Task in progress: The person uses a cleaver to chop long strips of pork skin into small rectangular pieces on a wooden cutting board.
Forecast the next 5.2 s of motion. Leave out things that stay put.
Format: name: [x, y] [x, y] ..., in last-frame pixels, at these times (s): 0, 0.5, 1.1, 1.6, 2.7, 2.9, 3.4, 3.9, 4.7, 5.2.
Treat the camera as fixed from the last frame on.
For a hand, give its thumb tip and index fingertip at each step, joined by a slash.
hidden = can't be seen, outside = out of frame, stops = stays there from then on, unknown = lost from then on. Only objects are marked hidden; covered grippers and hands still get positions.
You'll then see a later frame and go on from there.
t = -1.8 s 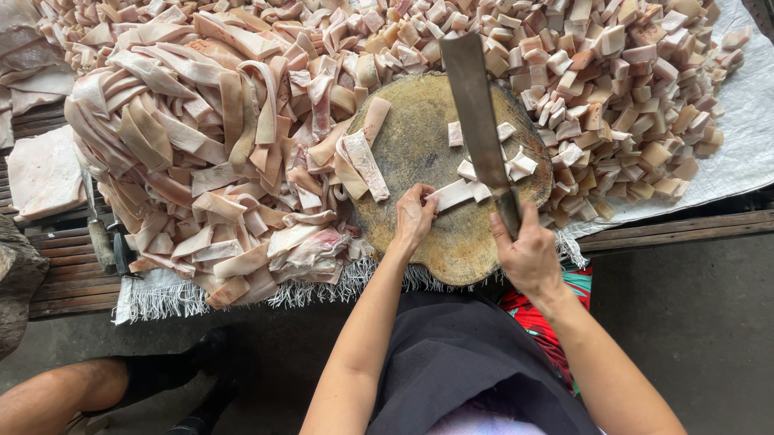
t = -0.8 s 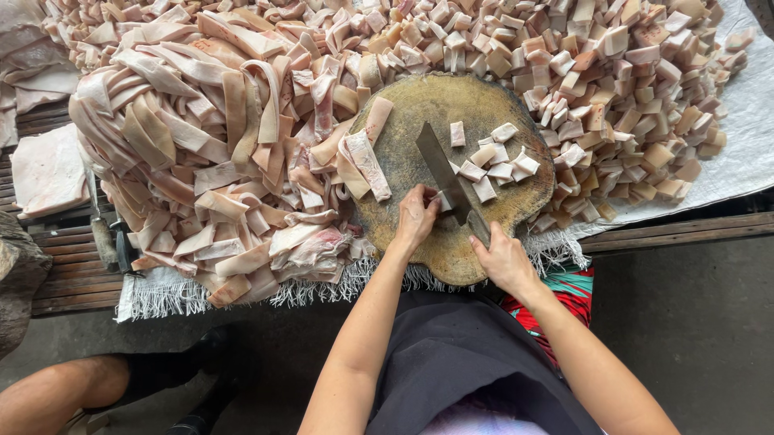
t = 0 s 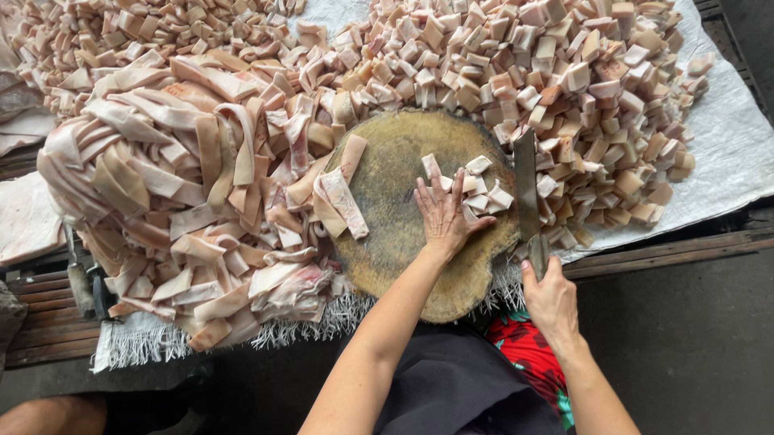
steel cleaver: [528, 199] [530, 180] [524, 175] [531, 170] [486, 221] [468, 215] [443, 222] [460, 178] [456, 185] [455, 208]
wide whitish pork skin strip: [345, 203] [345, 203] [345, 203] [336, 206] [434, 238] [415, 230] [425, 234] [430, 231] [419, 238] [422, 233]
bunch of chopped pork skin pieces: [474, 191] [500, 89] hidden hidden hidden hidden hidden hidden hidden hidden
left hand: [495, 224]/[458, 170] [497, 119]/[502, 73] [441, 112]/[461, 90] [362, 223]/[316, 202] [402, 236]/[400, 232] [386, 236]/[385, 232] [395, 240]/[391, 236] [408, 241]/[406, 234] [396, 247]/[393, 243] [405, 239]/[404, 234]
right hand: [527, 262]/[540, 264] [528, 240]/[543, 239] [546, 238]/[556, 233] [537, 250]/[549, 249] [495, 283]/[507, 276] [484, 280]/[496, 271] [461, 271]/[480, 263] [476, 266]/[489, 259] [472, 276]/[484, 271] [475, 269]/[488, 266]

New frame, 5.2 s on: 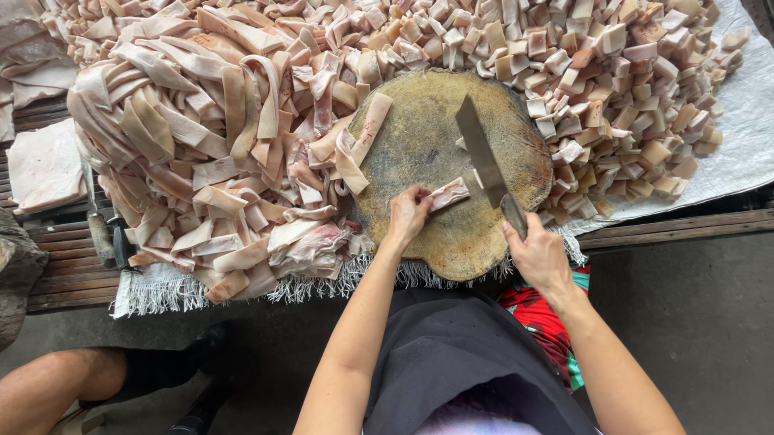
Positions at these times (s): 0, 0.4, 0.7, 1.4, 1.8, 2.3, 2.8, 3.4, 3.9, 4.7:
steel cleaver: [487, 163] [465, 180] [488, 145] [489, 184] [492, 153] [444, 192] [533, 166] [540, 163] [488, 185] [481, 192]
tan pork skin strip: [350, 169] [350, 169] [350, 169] [350, 169] [350, 169] [350, 169] [350, 169] [350, 169] [338, 167] [448, 194]
small bunch of pork skin squares: hidden hidden hidden hidden hidden [469, 155] [458, 168] [501, 132] stops
left hand: [430, 198]/[429, 194] [436, 196]/[436, 193] [441, 196]/[442, 194] [444, 200]/[443, 196] [432, 201]/[432, 194] [425, 204]/[422, 195] [458, 201]/[431, 157] [423, 141]/[417, 114] [338, 171]/[337, 173] [433, 199]/[431, 200]
right hand: [504, 224]/[516, 224] [484, 231]/[498, 227] [505, 225]/[516, 220] [507, 237]/[507, 245] [511, 236]/[521, 231] [469, 245]/[483, 243] [537, 224]/[550, 222] [539, 224]/[555, 225] [509, 246]/[521, 242] [498, 251]/[514, 246]

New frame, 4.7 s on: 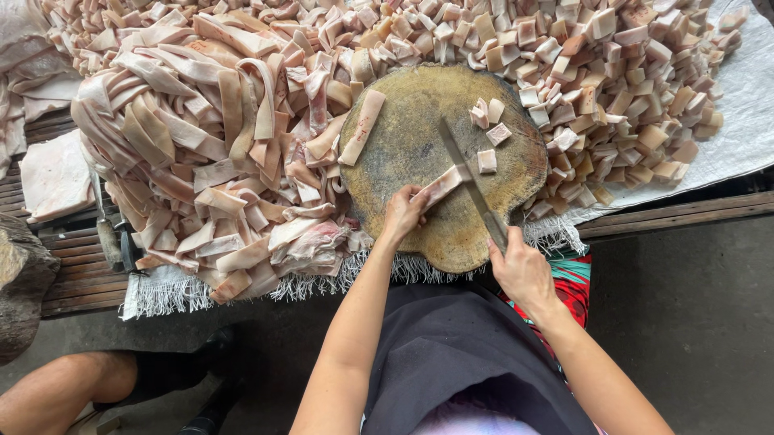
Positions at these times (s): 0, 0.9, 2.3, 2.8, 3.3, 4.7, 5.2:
steel cleaver: [472, 184] [454, 168] [454, 180] [478, 118] [475, 160] [490, 166] [469, 124]
tan pork skin strip: [440, 187] [423, 194] [444, 193] [450, 193] [439, 199] hidden hidden
pork skin strip with red underside: [362, 127] [362, 127] [362, 127] [362, 127] [362, 127] [440, 177] [430, 191]
left hand: [427, 194]/[426, 195] [405, 199]/[403, 196] [434, 193]/[433, 190] [432, 189]/[430, 180] [443, 197]/[438, 195] [419, 182]/[424, 181] [404, 202]/[402, 198]
right hand: [490, 240]/[506, 236] [478, 225]/[493, 228] [477, 228]/[493, 220] [494, 220]/[507, 215] [500, 220]/[504, 228] [510, 225]/[524, 224] [496, 208]/[509, 200]

